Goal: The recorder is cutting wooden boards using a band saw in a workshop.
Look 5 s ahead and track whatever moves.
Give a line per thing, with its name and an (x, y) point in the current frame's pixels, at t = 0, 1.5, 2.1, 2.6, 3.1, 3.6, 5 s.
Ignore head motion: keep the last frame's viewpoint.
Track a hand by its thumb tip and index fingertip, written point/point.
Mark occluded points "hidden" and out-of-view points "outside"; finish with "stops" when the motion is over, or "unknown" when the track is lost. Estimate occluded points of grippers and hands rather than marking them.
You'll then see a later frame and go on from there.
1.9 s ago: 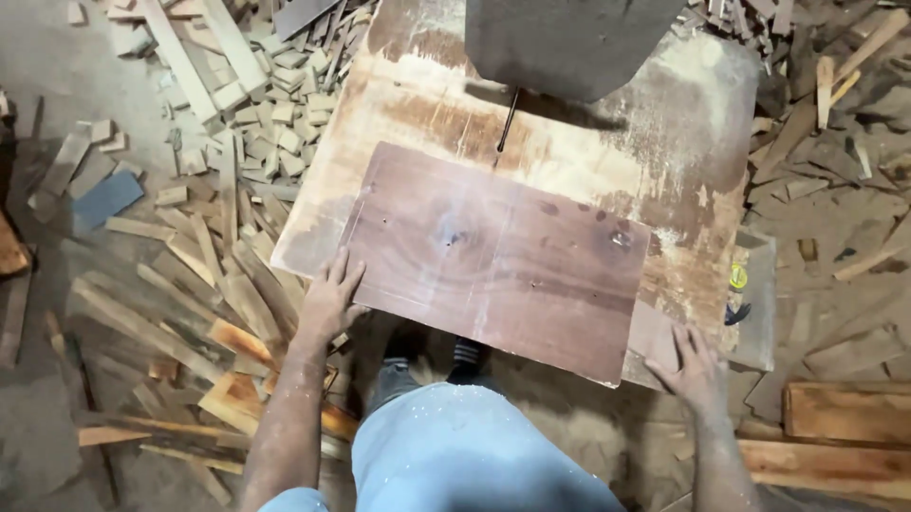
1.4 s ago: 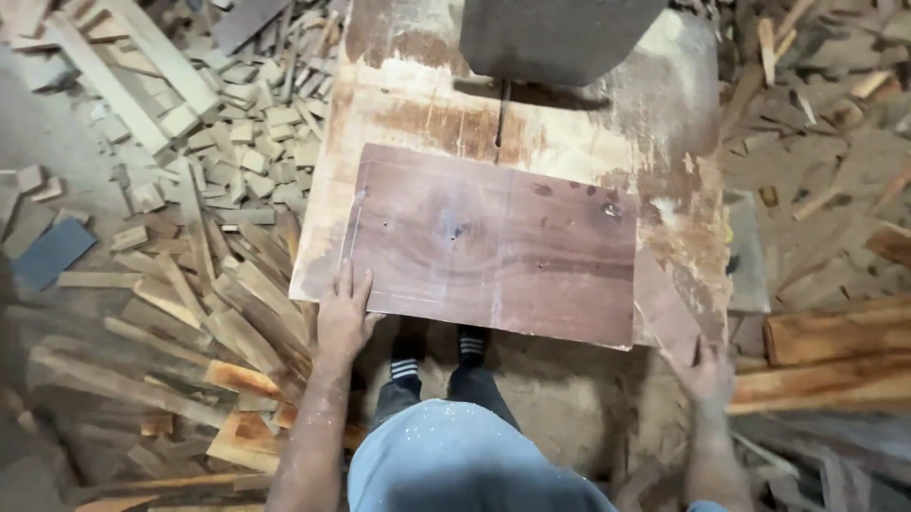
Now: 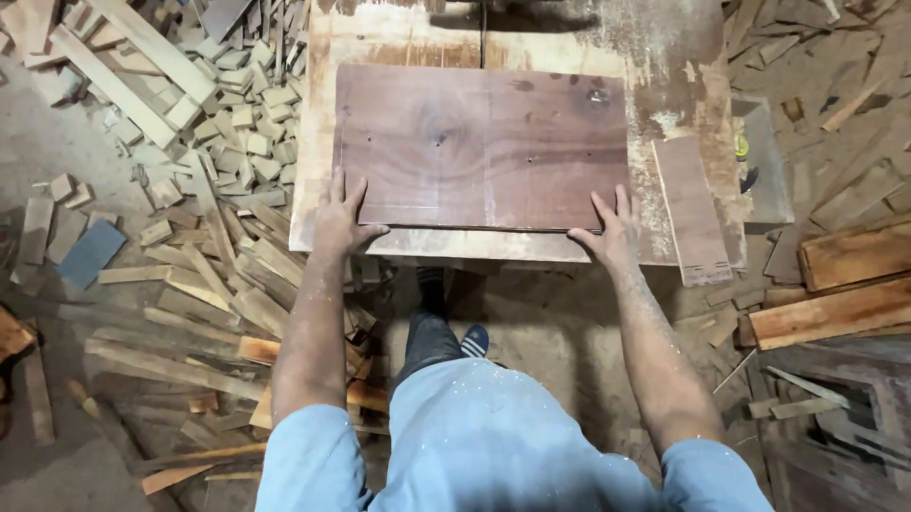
left hand: (385, 234)/(362, 179) (383, 223)/(360, 168) (388, 229)/(362, 175) (386, 232)/(361, 179) (385, 235)/(361, 182) (384, 230)/(358, 176) (388, 218)/(359, 161)
right hand: (569, 234)/(595, 193) (571, 220)/(594, 178) (577, 229)/(600, 188) (576, 231)/(598, 188) (576, 231)/(598, 188) (575, 226)/(598, 182) (578, 212)/(603, 166)

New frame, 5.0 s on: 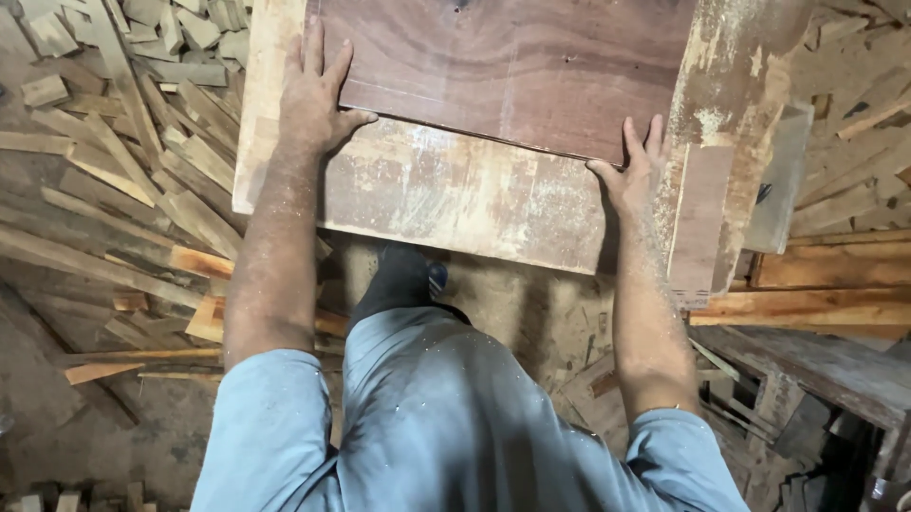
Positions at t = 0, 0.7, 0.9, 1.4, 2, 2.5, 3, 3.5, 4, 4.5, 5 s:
reddish plywood board with a dark central knot: (498, 64) (505, 55) (511, 54) (514, 48) (514, 27) outside (380, 82) (393, 169) (419, 139) (408, 110) (412, 109)
dark-grained reddish plywood half panel: hidden hidden hidden hidden hidden (639, 40) (731, 82) (735, 215) stops
left hand: (374, 126)/(347, 42) (375, 105)/(349, 21) (374, 96)/(345, 11) (373, 79)/outside (375, 46)/outside (382, 44)/outside (368, 213)/(340, 155) (382, 294)/(368, 255) (373, 235)/(358, 170) (375, 218)/(356, 151) (376, 206)/(357, 138)
right hand: (587, 166)/(630, 119) (593, 149)/(637, 100) (594, 145)/(637, 96) (595, 133)/(639, 80) (601, 108)/(650, 54) (630, 80)/(687, 40) (673, 168)/(712, 143) (485, 254)/(508, 210) (466, 247)/(484, 216) (464, 222)/(481, 191) (467, 212)/(485, 181)

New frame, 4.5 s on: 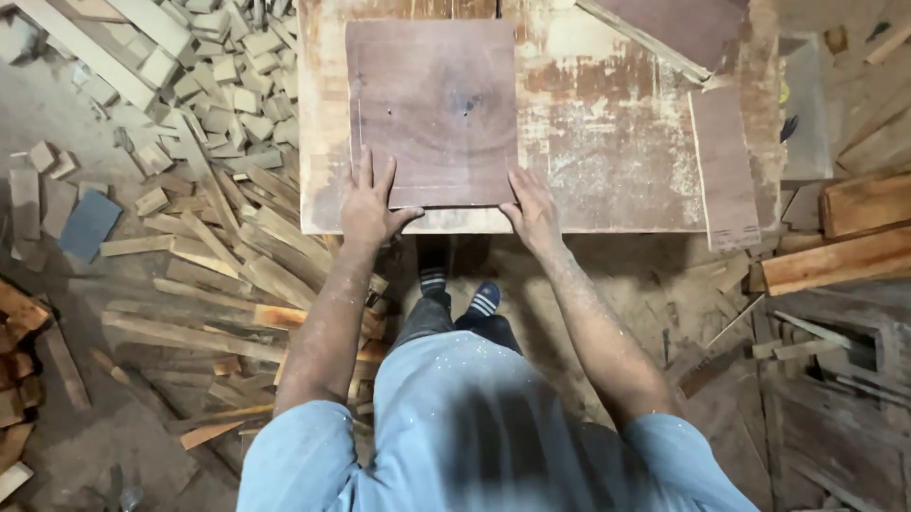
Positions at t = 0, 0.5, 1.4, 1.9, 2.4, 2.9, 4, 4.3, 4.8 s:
left hand: (420, 216)/(393, 158) (419, 205)/(392, 147) (415, 198)/(387, 137) (417, 191)/(388, 130) (417, 205)/(389, 145) (417, 204)/(388, 144) (414, 195)/(387, 135) (413, 192)/(383, 129) (411, 187)/(381, 126)
right hand: (503, 205)/(512, 171) (504, 196)/(515, 162) (500, 187)/(511, 151) (502, 182)/(513, 143) (501, 196)/(513, 160) (500, 194)/(512, 157) (499, 184)/(510, 149) (496, 179)/(510, 144) (474, 186)/(487, 137)

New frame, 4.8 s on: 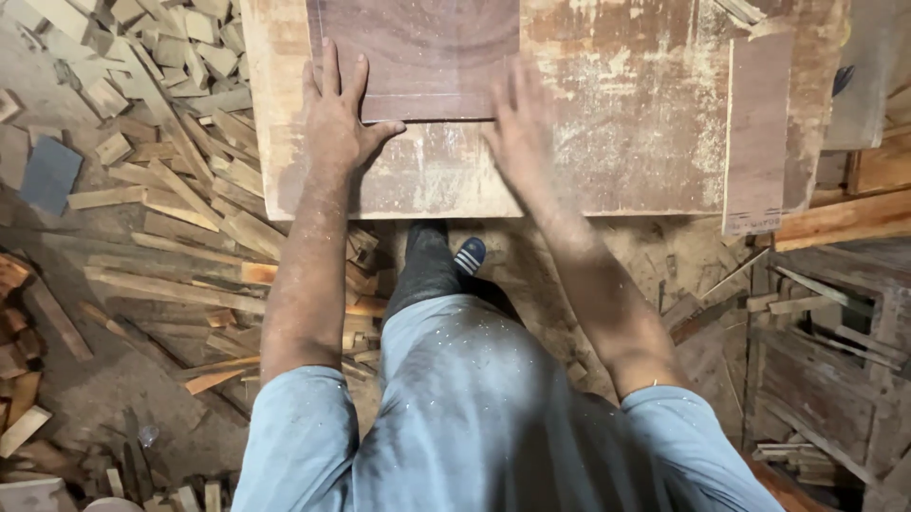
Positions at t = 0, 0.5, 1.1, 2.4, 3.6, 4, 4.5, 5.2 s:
reddish plywood board with a dark central knot: (414, 54) (410, 48) (407, 41) (419, 10) outside (412, 93) (419, 92) (421, 64)
left hand: (400, 133)/(361, 56) (397, 129)/(356, 52) (392, 110)/(351, 30) (387, 51)/outside (406, 51)/outside (460, 235)/(436, 189) (369, 188)/(341, 112) (386, 173)/(354, 96)
right hand: (474, 132)/(492, 71) (420, 119)/(427, 61) (414, 100)/(421, 37) (410, 44)/outside (428, 34)/outside (512, 156)/(509, 115) (494, 193)/(514, 148) (515, 162)/(532, 116)

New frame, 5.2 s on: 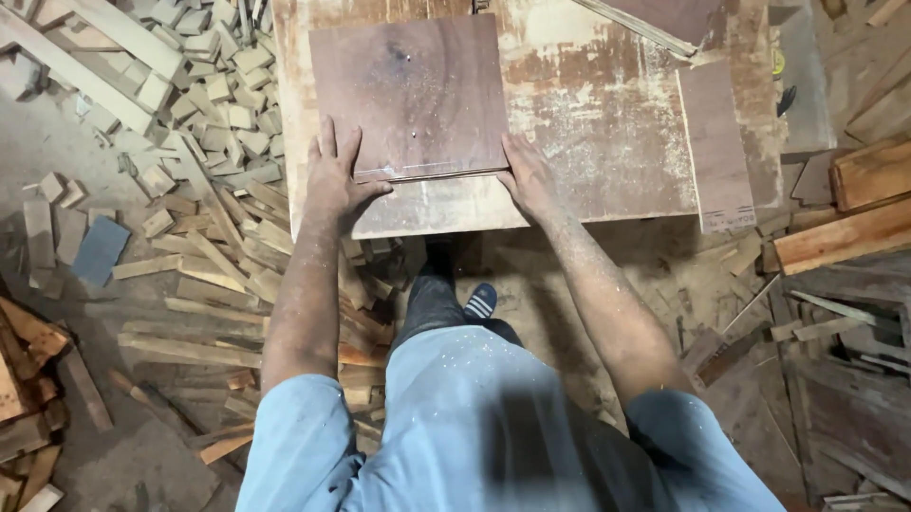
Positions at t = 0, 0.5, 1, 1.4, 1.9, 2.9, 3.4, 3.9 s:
reddish plywood board with a dark central knot: (410, 100) (407, 93) (408, 99) (407, 100) (411, 101) (411, 85) (412, 79) (410, 73)
left hand: (387, 192)/(357, 129) (387, 188)/(356, 123) (384, 183)/(353, 117) (384, 179)/(352, 111) (383, 166)/(351, 100) (382, 138)/(348, 69) (382, 128)/(345, 59) (381, 124)/(344, 56)
right hand: (498, 176)/(507, 134) (497, 169)/(506, 126) (497, 166)/(504, 122) (493, 160)/(503, 115) (494, 148)/(504, 105) (491, 121)/(500, 76) (489, 112)/(497, 65) (492, 109)/(497, 60)

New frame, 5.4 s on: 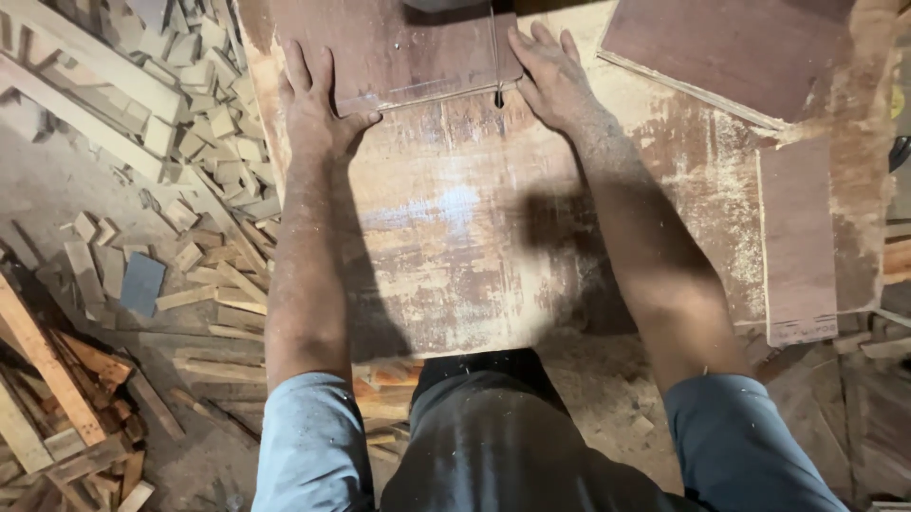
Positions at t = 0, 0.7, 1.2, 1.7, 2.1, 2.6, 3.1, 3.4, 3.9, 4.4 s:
reddish plywood board with a dark central knot: (391, 50) (440, 247) (440, 274) (434, 217) (448, 215) (458, 188) (456, 163) (455, 159) (452, 164) (451, 165)
thin plywood offcut: (508, 48) (545, 225) (582, 270) hidden hidden hidden hidden hidden hidden hidden
left hand: (380, 130)/(325, 53) (412, 341)/(378, 301) (374, 321)/(386, 306) (448, 291)/(456, 281) (447, 315)/(409, 284) (452, 280)/(426, 219) (451, 265)/(425, 200) (447, 262)/(421, 198) stops
right hand: (520, 77)/(515, 30) (560, 294)/(559, 262) (615, 326)/(616, 297) outside/(869, 502) (799, 343)/(815, 273) (540, 261)/(552, 225) (538, 240)/(550, 204) stops

